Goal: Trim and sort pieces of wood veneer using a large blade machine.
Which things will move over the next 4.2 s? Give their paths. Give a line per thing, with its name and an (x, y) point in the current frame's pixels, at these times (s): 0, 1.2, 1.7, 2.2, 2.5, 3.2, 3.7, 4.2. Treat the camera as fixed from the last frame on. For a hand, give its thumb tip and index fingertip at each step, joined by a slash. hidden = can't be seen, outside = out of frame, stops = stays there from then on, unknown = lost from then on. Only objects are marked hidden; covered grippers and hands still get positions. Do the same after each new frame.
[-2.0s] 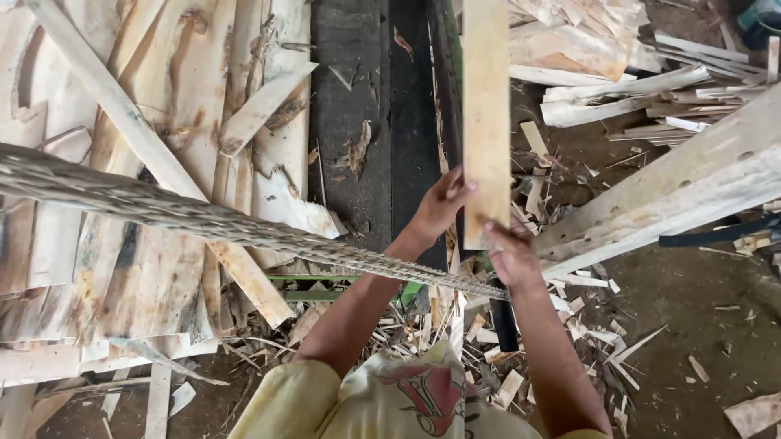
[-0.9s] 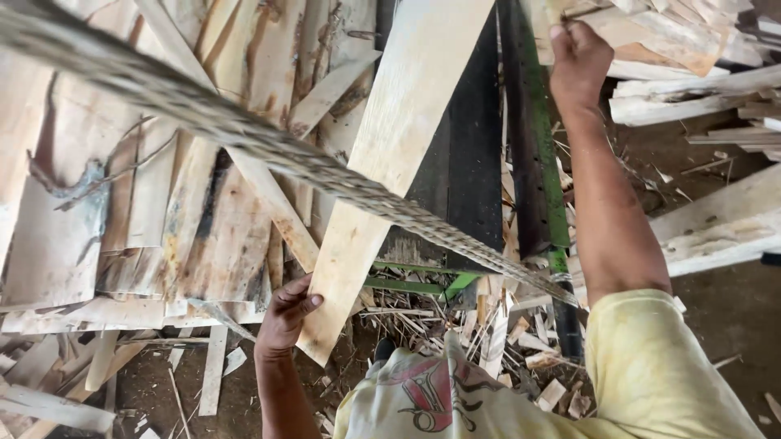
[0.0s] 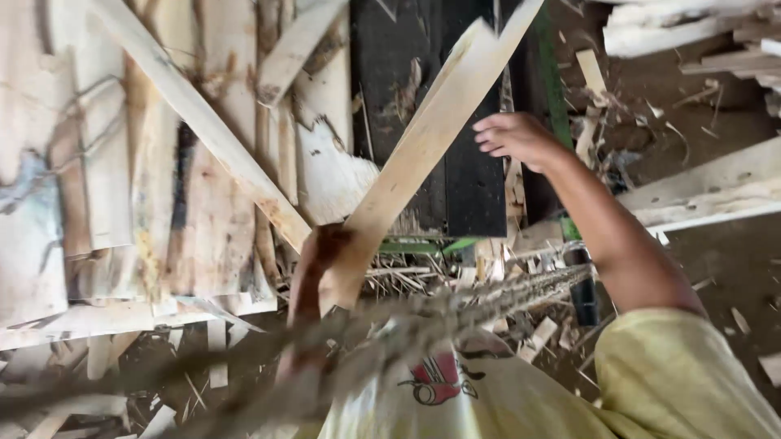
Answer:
green cutter blade with lever handle: (543, 98) (560, 142) (530, 162) (558, 156) (559, 175) (598, 200) (590, 180) (544, 166)
tan veneer strip: (427, 146) (407, 168) (404, 160) (348, 118) (373, 147) (455, 168) (482, 154) (484, 151)
short pale veneer strip: (458, 67) (435, 142) (461, 137) (340, 106) (368, 163) stops
left hand: (348, 234)/(344, 219) (335, 176)/(326, 170) (347, 154)/(337, 146) (314, 174)/(316, 167) (348, 197)/(347, 184) (440, 232)/(431, 210) (458, 201)/(460, 174) (462, 188)/(468, 162)
right hand: (488, 134)/(479, 129) (577, 287)/(577, 279) (525, 300)/(535, 281) (557, 298)/(564, 281) (549, 287)/(557, 279) (555, 295)/(560, 276) (556, 299)/(560, 275) (537, 304)/(552, 265)

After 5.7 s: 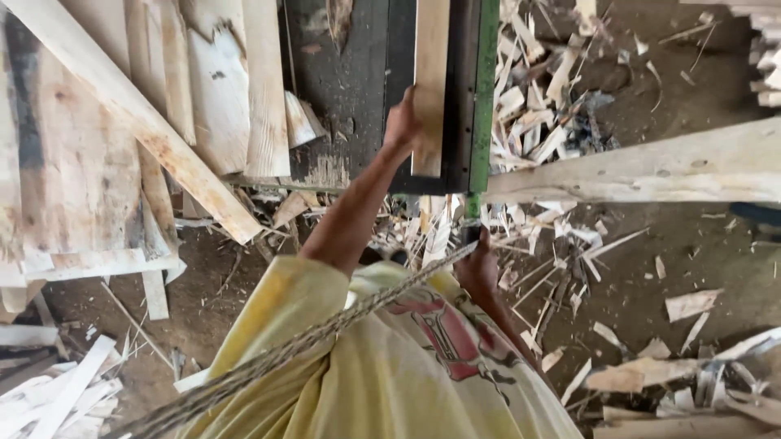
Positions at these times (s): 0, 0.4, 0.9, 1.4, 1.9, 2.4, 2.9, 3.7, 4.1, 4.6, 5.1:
green cutter blade with lever handle: (473, 98) (476, 74) (471, 52) (467, 63) (471, 84) (477, 112) (499, 117) (473, 106) (477, 115) (463, 129) (465, 140)
tan veneer strip: (431, 67) (388, 62) (257, 28) (92, 122) stops
short pale veneer strip: (266, 85) (266, 85) (250, 59) (239, 40) (310, 67) (350, 117) (374, 88) (386, 88) (427, 89) (428, 103) (437, 113)
left hand: (421, 113)/(415, 83) (365, 165)/(361, 152) (199, 165)/(155, 147) (296, 149)/(251, 116) (260, 149)/(264, 129) (275, 110)/(280, 106) (310, 63)/(308, 62) (372, 150)/(371, 144) (418, 122)/(406, 119) (418, 118)/(411, 113) (423, 123)/(418, 116)
right hand: (462, 247)/(480, 226) (465, 244)/(476, 226) (471, 251)/(486, 226) (472, 255)/(486, 228) (462, 250)/(478, 229) (473, 247)/(479, 223) (502, 252)/(508, 232) (465, 254)/(478, 236) (472, 259)/(483, 224) (456, 246)/(476, 222) (459, 256)/(478, 235)

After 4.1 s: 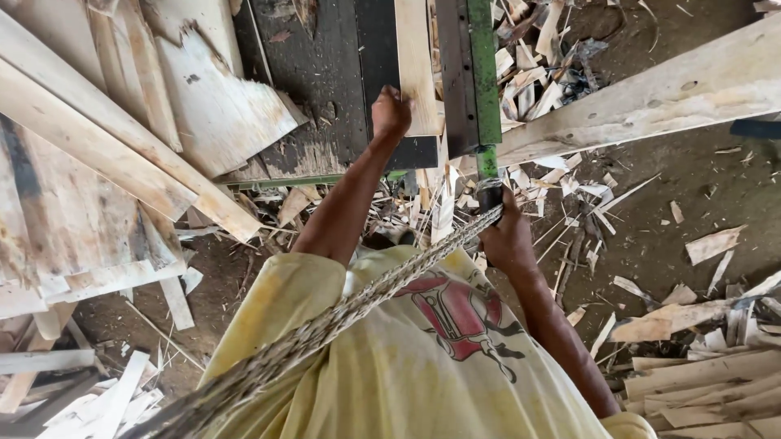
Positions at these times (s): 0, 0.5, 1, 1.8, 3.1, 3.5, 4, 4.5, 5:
green cutter blade with lever handle: (469, 76) (449, 97) (444, 112) (450, 109) (443, 81) (447, 94) (362, 109) (183, 179) (183, 179)
tan veneer strip: (73, 134) (73, 134) (73, 134) (73, 134) (73, 134) (73, 134) (73, 134) (73, 134) outside
short pale veneer strip: (415, 61) (419, 76) (431, 84) (427, 63) (425, 56) (360, 65) (230, 146) (80, 188) (108, 171)
long narrow veneer strip: (110, 128) (110, 128) (110, 128) (110, 128) (110, 128) (110, 128) (110, 128) (110, 128) outside
left hand: (411, 98)/(398, 96) (411, 93)/(403, 89) (416, 97)/(410, 91) (425, 87)/(409, 83) (418, 78)/(410, 77) (382, 107)/(373, 106) (276, 211)/(268, 203) (149, 207)/(105, 205) (153, 199)/(113, 199)
right hand: (484, 224)/(490, 188) (466, 215)/(483, 188) (470, 225)/(487, 202) (482, 204)/(500, 182) (460, 205)/(476, 182) (456, 212)/(478, 189) (459, 207)/(460, 193) (235, 235)/(241, 194) (185, 251)/(180, 219)

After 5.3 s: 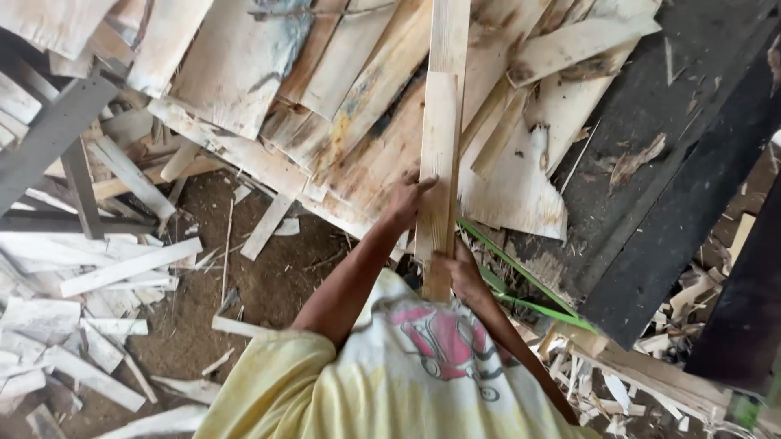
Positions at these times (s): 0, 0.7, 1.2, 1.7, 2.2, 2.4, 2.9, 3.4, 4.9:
tan veneer strip: (448, 55) (274, 40) hidden hidden hidden hidden hidden hidden hidden
short pale veneer strip: (438, 159) (325, 134) hidden hidden hidden hidden hidden hidden hidden
long narrow veneer strip: (458, 122) (331, 85) hidden hidden hidden hidden hidden hidden hidden
large veneer sheet with oval knot hole: (165, 43) (165, 43) (165, 43) (165, 43) (165, 43) (165, 43) (165, 43) (165, 43) outside
veneer piece with blue stain: (238, 67) (238, 67) (238, 67) (238, 67) (238, 67) (238, 67) (238, 67) (299, 64) (375, 68)
left hand: (435, 175)/(431, 165) (348, 162)/(334, 149) (41, 82)/(18, 70) (304, 210)/(322, 190) (383, 400)/(456, 398) (402, 397)/(455, 393) (342, 144)/(319, 110) (349, 147)/(343, 120) (232, 125)/(219, 112)
right hand: (435, 249)/(441, 225) (396, 229)/(394, 196) (176, 162)/(159, 115) (348, 234)/(350, 219) (446, 240)/(451, 229) (443, 234)/(447, 224) (426, 218)/(429, 209) (402, 194)/(400, 184) (407, 143)/(407, 135)

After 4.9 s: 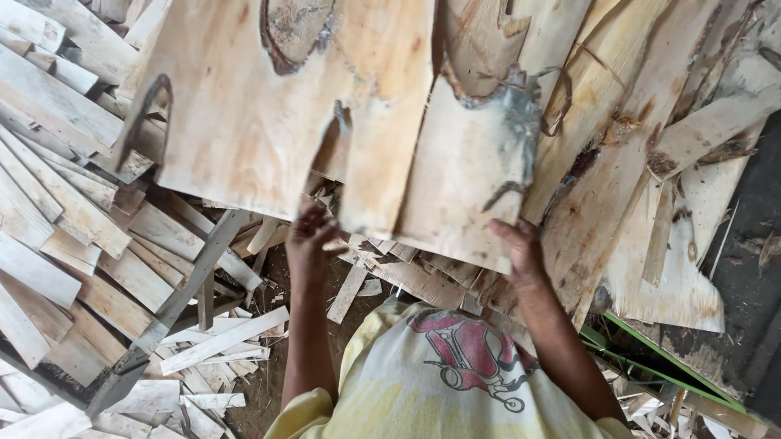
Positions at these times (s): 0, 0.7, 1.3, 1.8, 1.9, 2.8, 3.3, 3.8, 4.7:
large veneer sheet with oval knot hole: (293, 91) (305, 114) (304, 106) (292, 97) stops
veneer piece with blue stain: (470, 171) (498, 187) (442, 202) (432, 211) (432, 211) (433, 154) (374, 160) (426, 188) (426, 188)
wide veneer sheet with notch: (549, 43) (549, 43) (549, 43) (549, 43) (573, 121) (605, 106) (589, 147) (672, 191) outside
left hand: (330, 220)/(317, 208) (386, 209)/(379, 220) (349, 216)/(347, 209) (348, 225)/(327, 210) (398, 259)/(378, 214) (368, 206)/(376, 190) (371, 227)/(346, 212) (379, 268)/(365, 270) (455, 299)/(450, 291)
right hand: (492, 227)/(491, 218) (531, 236)/(527, 228) (474, 258)/(471, 252) (481, 235)/(498, 224) (481, 230)/(497, 224) (582, 169)/(576, 164) (593, 285)/(590, 277) (600, 264)/(604, 246) (611, 374)/(617, 363)

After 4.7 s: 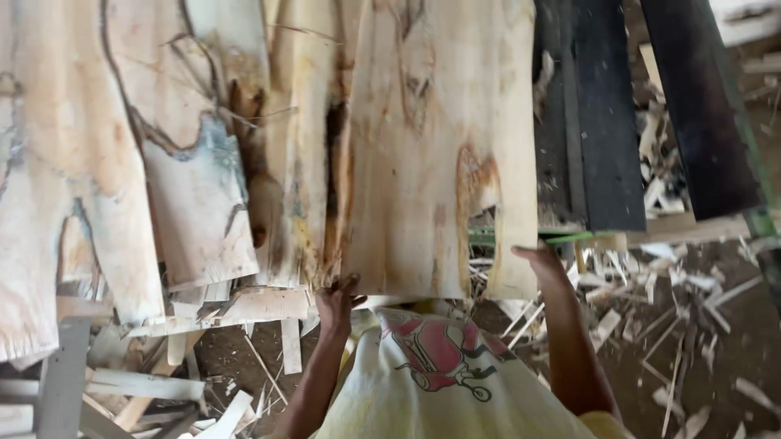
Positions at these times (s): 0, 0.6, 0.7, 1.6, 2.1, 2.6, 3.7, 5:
wide veneer sheet with notch: (439, 140) (493, 151) (506, 146) (697, 199) outside outside (735, 245) outside
left hand: (352, 278)/(350, 273) (335, 247)/(364, 247) (363, 236)/(369, 238) (438, 259)/(433, 251) (462, 313)/(450, 287) (467, 268)/(486, 246) (458, 264)/(453, 249) (450, 259)/(428, 245)
right hand: (513, 249)/(519, 237) (521, 263)/(545, 250) (529, 259)/(551, 246) (585, 268)/(589, 260) (623, 270)/(622, 226) (547, 292)/(531, 232) (600, 281)/(628, 260) (602, 290)/(609, 287)

